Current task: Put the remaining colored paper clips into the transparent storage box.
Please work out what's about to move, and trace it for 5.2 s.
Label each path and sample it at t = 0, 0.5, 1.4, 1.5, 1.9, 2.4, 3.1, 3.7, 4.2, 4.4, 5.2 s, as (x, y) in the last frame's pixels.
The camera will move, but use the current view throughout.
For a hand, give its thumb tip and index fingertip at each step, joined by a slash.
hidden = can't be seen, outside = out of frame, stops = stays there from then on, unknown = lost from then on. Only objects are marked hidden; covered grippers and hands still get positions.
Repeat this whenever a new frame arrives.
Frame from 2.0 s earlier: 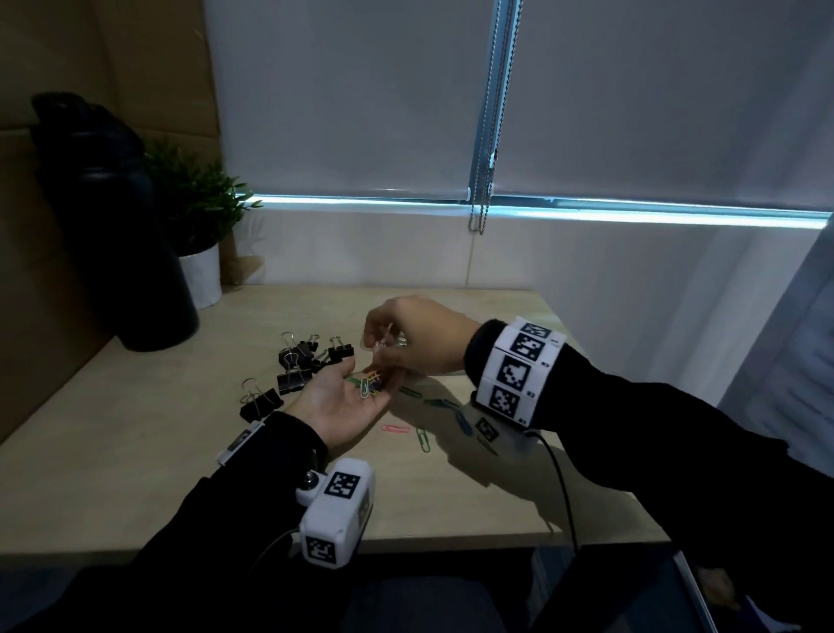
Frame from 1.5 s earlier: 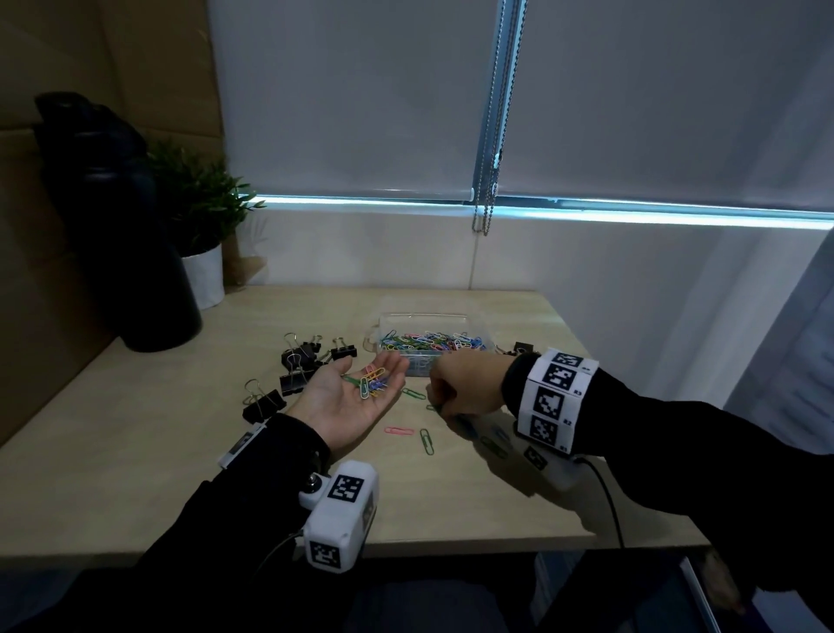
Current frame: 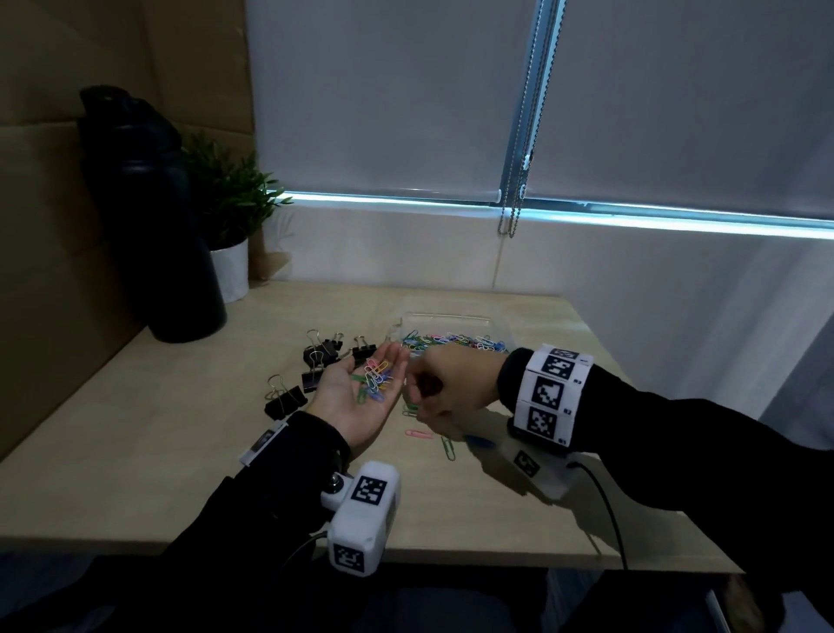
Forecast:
pale paper clip: hidden hidden (499, 457) (499, 457) (501, 448) (501, 442) (502, 434) hidden hidden hidden hidden
left hand: (359, 352)/(397, 343) (355, 355)/(395, 343) (372, 356)/(405, 345) (370, 356)/(405, 345) (369, 355)/(406, 346) (372, 356)/(408, 346) (371, 356)/(407, 345) (370, 355)/(404, 345) (380, 359)/(416, 358) (375, 359)/(411, 352) (383, 356)/(412, 356)
right hand: (419, 408)/(413, 404) (416, 409)/(413, 415) (506, 458)/(498, 449) (504, 460)/(501, 455) (503, 450)/(505, 449) (516, 436)/(520, 423) (507, 442)/(508, 427) (472, 438)/(481, 430) (405, 374)/(406, 355) (441, 441)/(425, 438) (373, 340)/(370, 330)

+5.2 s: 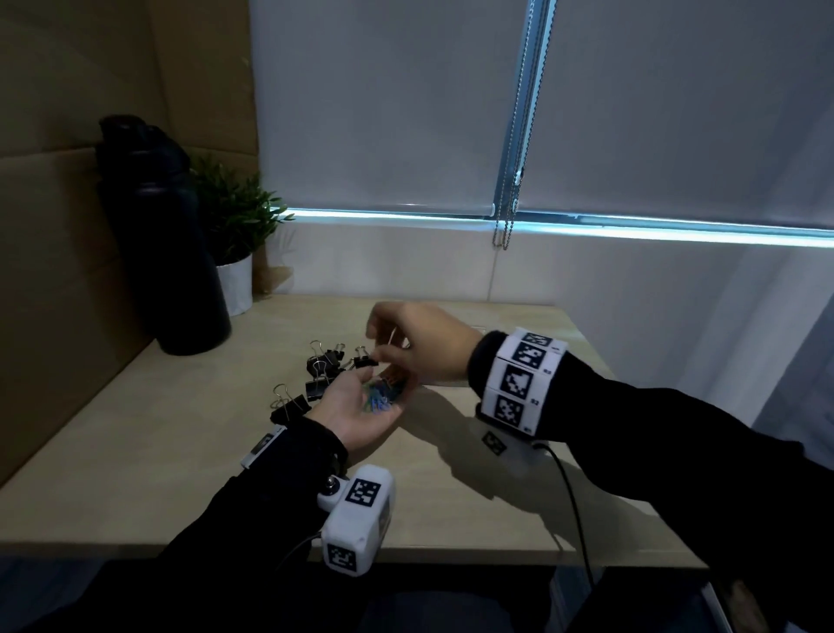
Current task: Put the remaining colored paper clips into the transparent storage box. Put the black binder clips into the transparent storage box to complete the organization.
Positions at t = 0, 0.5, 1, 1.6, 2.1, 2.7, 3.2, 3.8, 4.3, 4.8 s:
transparent storage box: (451, 353) (451, 353) (451, 353) (451, 353) (451, 353) (462, 389) (461, 403) stops
black binder clip: hidden hidden hidden hidden hidden (583, 412) (548, 370) (505, 318) (498, 370) (498, 370)
wide black binder clip: hidden hidden hidden hidden hidden (549, 386) (549, 386) (549, 386) (541, 384) (533, 324)
left hand: (384, 364)/(412, 363) (306, 323)/(284, 321) (325, 279)/(310, 287) (437, 269)/(443, 289) (464, 316)/(468, 337) (484, 387)/(476, 363) (493, 406)/(480, 382) (495, 407)/(482, 382) (494, 409)/(480, 380) (484, 387)/(466, 329)
right hand: (375, 348)/(371, 339) (363, 398)/(362, 389) (361, 392)/(366, 383) (503, 355)/(487, 364) (498, 358)/(486, 359) (565, 342)/(545, 335) (564, 434)/(570, 413) (490, 308)/(502, 305) (548, 388)/(545, 373) (538, 310)/(531, 309)

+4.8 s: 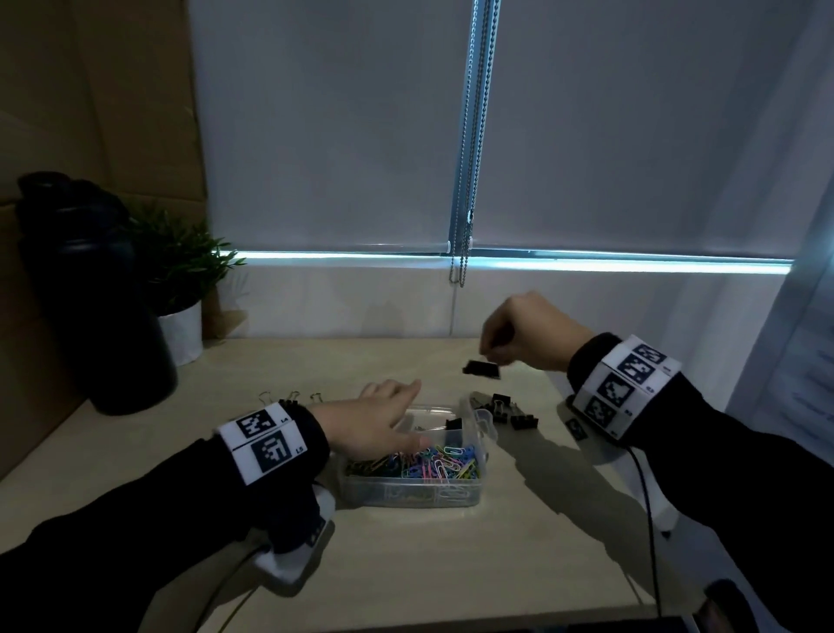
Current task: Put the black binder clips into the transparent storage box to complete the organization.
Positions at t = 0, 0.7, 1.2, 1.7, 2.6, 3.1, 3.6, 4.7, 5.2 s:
black binder clip: (524, 422) (522, 424) (484, 377) hidden hidden hidden hidden hidden hidden
black binder clip: (500, 407) (500, 407) (500, 407) (500, 407) (498, 412) (448, 389) hidden hidden hidden
black binder clip: (319, 410) (319, 410) (319, 410) (319, 410) (319, 410) (319, 410) (319, 410) (321, 380) (387, 424)
left hand: (434, 439)/(419, 375) (449, 461)/(431, 424) (420, 440)/(406, 386) (428, 465)/(426, 420) (429, 467)/(423, 419) (434, 451)/(414, 409) (307, 401)/(313, 374) (323, 394)/(331, 385) (316, 397)/(328, 371)
right hand: (487, 354)/(481, 353) (522, 435)/(530, 420) (489, 386)/(486, 374) (485, 411)/(467, 376) (489, 424)/(482, 412) (443, 402)/(434, 396) (460, 413)/(455, 378) (472, 411)/(454, 379) (479, 405)/(449, 381)

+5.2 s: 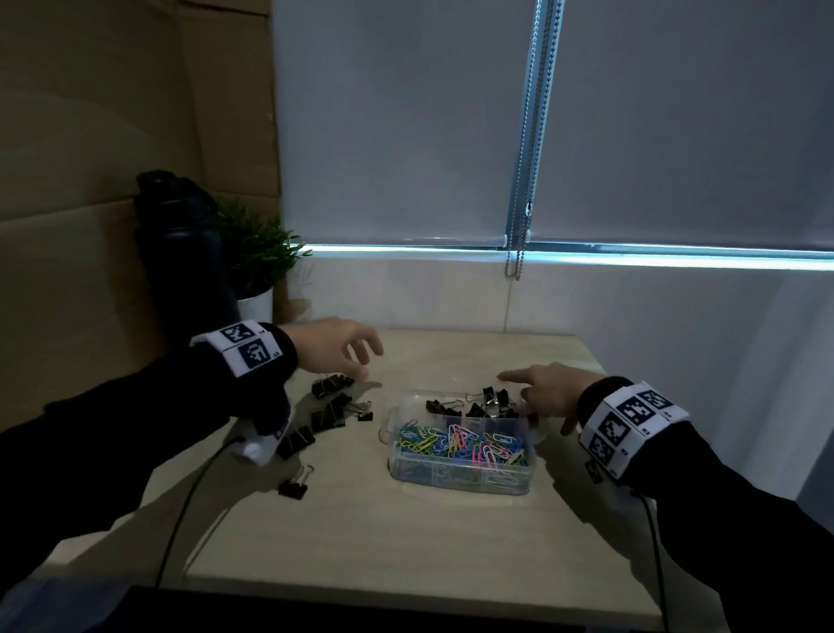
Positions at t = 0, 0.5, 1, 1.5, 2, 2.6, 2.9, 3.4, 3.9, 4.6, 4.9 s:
black binder clip: (339, 403) (352, 399) (349, 373) hidden hidden hidden hidden hidden hidden hidden hidden
small black binder clip: (365, 416) (365, 416) (365, 416) (365, 416) (365, 416) (390, 387) hidden hidden hidden hidden hidden
large black binder clip: (331, 385) (331, 385) (331, 385) (331, 385) (354, 387) hidden hidden hidden (337, 392) (364, 400) (376, 362)
left hand: (370, 376)/(382, 353) (357, 417)/(362, 399) (356, 392)/(358, 378) (402, 376)/(404, 356) (352, 367)/(359, 375) (384, 402)/(386, 388) (386, 395)/(382, 389) (418, 348)/(412, 334) (359, 391)/(354, 374) (383, 398)/(393, 390) (403, 355)/(409, 349)

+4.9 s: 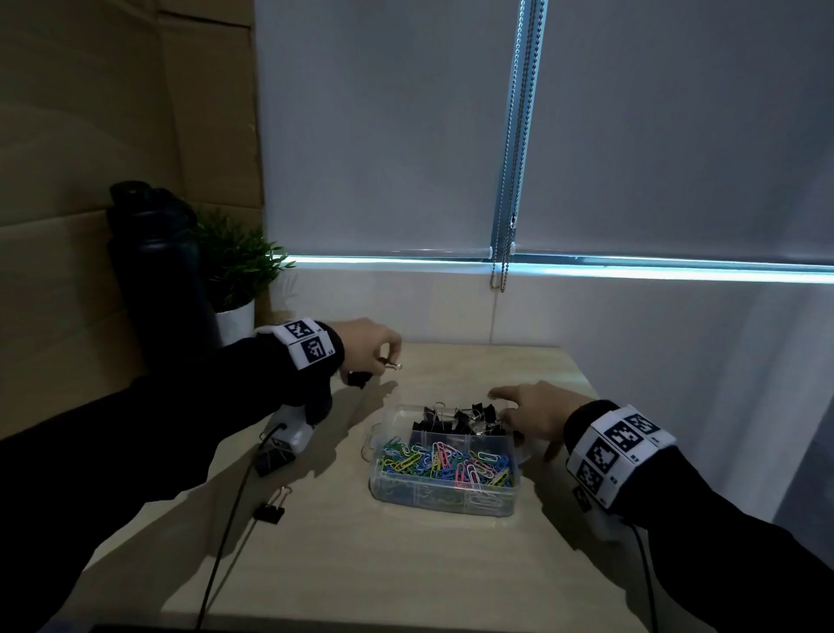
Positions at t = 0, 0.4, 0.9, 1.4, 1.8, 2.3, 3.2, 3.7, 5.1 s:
large black binder clip: (358, 377) (405, 396) (404, 417) hidden hidden hidden hidden hidden hidden
large black binder clip: (272, 459) (272, 459) (272, 459) (273, 460) (373, 381) hidden hidden hidden hidden
black binder clip: (268, 513) (268, 513) (268, 513) (268, 513) (268, 513) (265, 512) (365, 450) (412, 420) hidden
left hand: (386, 370)/(392, 363) (434, 387)/(446, 368) (427, 389)/(450, 387) (266, 450)/(274, 429) (367, 366)/(367, 364) (286, 522)/(281, 486) (429, 411)/(431, 385) (424, 439)/(408, 430) (389, 431)/(397, 390)

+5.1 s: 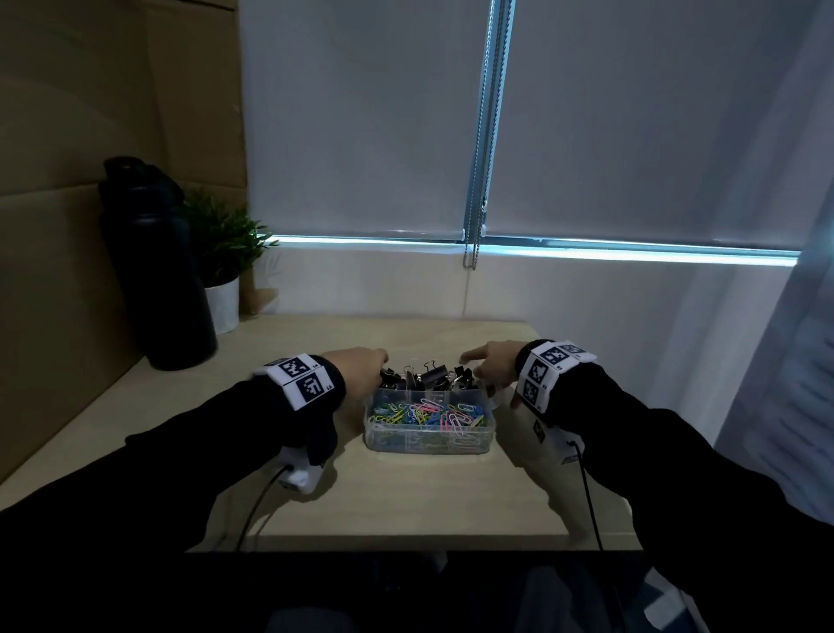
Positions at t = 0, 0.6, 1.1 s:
left hand: (373, 390)/(380, 356) (368, 390)/(376, 362) (375, 356)/(377, 365)

